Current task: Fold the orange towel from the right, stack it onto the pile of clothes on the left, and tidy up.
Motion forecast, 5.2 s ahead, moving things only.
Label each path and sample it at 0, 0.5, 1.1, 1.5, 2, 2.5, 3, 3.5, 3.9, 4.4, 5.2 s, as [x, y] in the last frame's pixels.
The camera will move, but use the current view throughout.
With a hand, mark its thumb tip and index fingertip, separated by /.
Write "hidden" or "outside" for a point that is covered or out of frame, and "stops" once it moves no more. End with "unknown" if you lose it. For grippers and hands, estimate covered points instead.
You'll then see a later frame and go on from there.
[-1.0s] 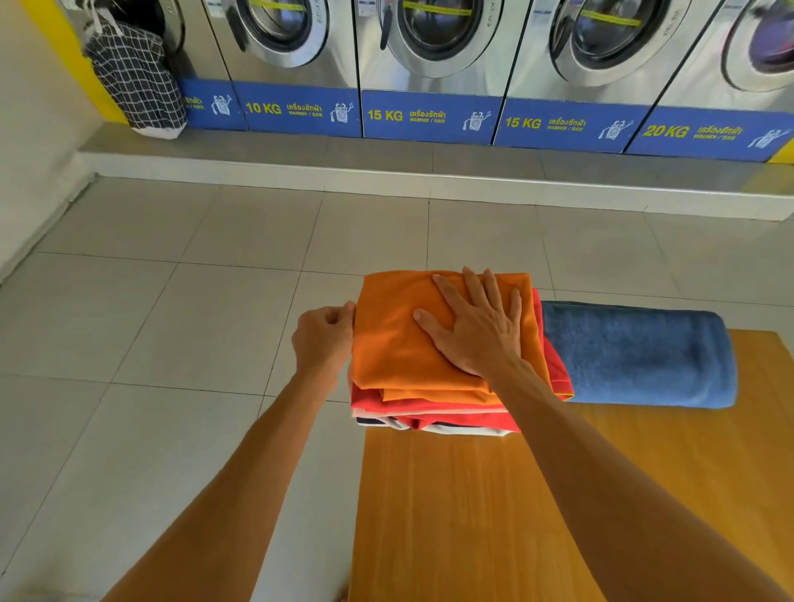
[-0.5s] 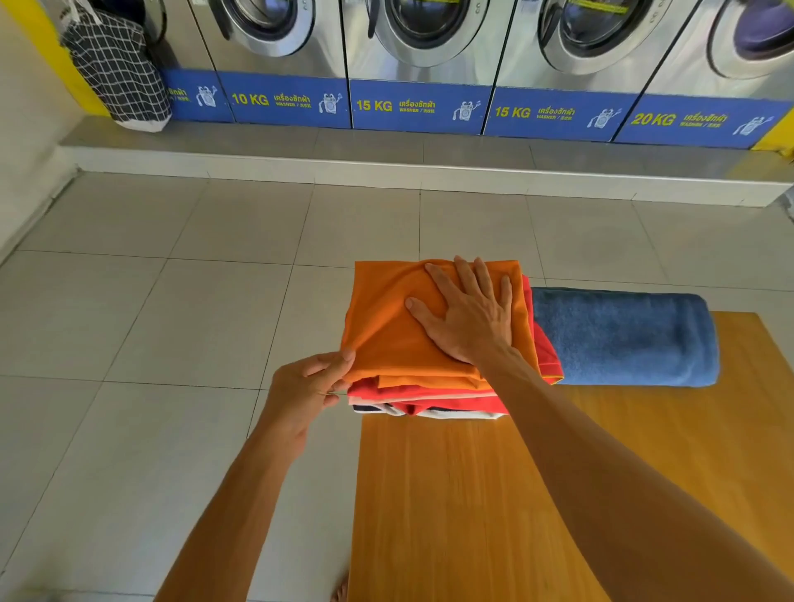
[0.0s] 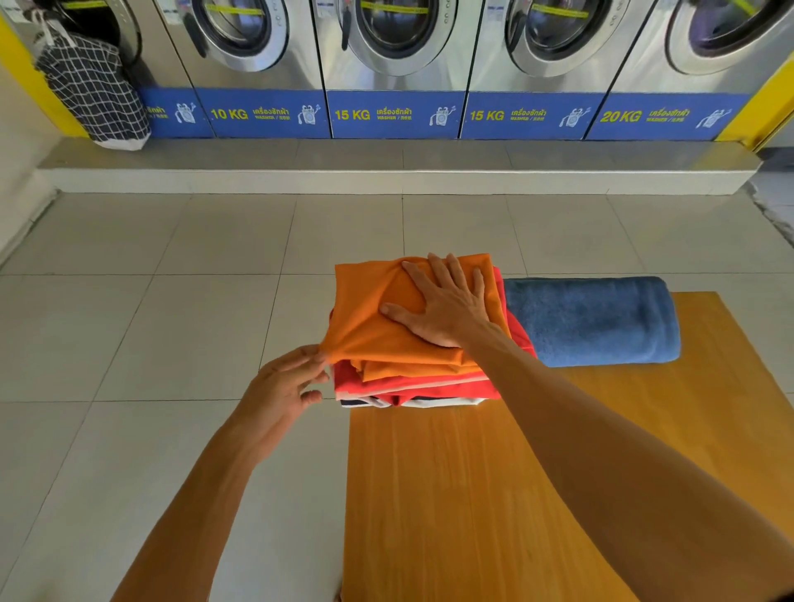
left hand: [330, 353]/[335, 361] [389, 350]/[390, 366] [419, 358]/[423, 371] [409, 282]/[404, 275] [421, 296]/[407, 257] [484, 275]/[477, 246] [486, 256]/[467, 257] [434, 257]/[423, 247] [353, 257]/[338, 288] [346, 314]/[334, 321] [347, 308]/[340, 312]
right hand: [386, 302]/[408, 256] [382, 310]/[409, 257] [390, 314]/[414, 258] [409, 342]/[416, 294] [508, 306]/[531, 308] [505, 341]/[502, 374] [498, 353]/[508, 377] [533, 330]/[545, 344] [411, 296]/[416, 265] [393, 300]/[402, 264] [393, 298]/[403, 265]

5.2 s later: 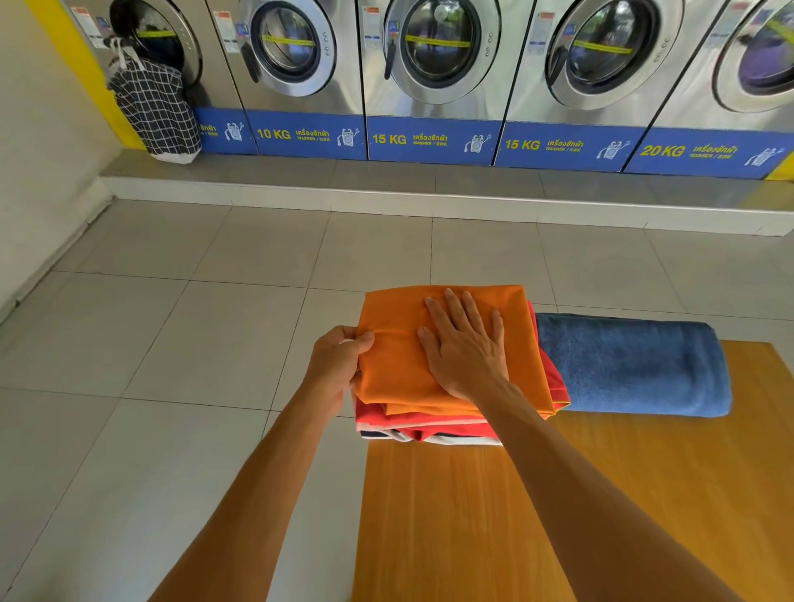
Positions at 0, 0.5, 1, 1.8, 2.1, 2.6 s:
left hand: [375, 333]/[367, 335] [372, 332]/[371, 357] [352, 364]/[353, 362] [433, 354]/[399, 309] [446, 347]/[421, 302] [526, 325]/[518, 292]
right hand: [422, 326]/[433, 292] [422, 326]/[432, 292] [444, 322]/[457, 290] [534, 364]/[546, 395] [534, 386]/[535, 414] [534, 399]/[538, 416]

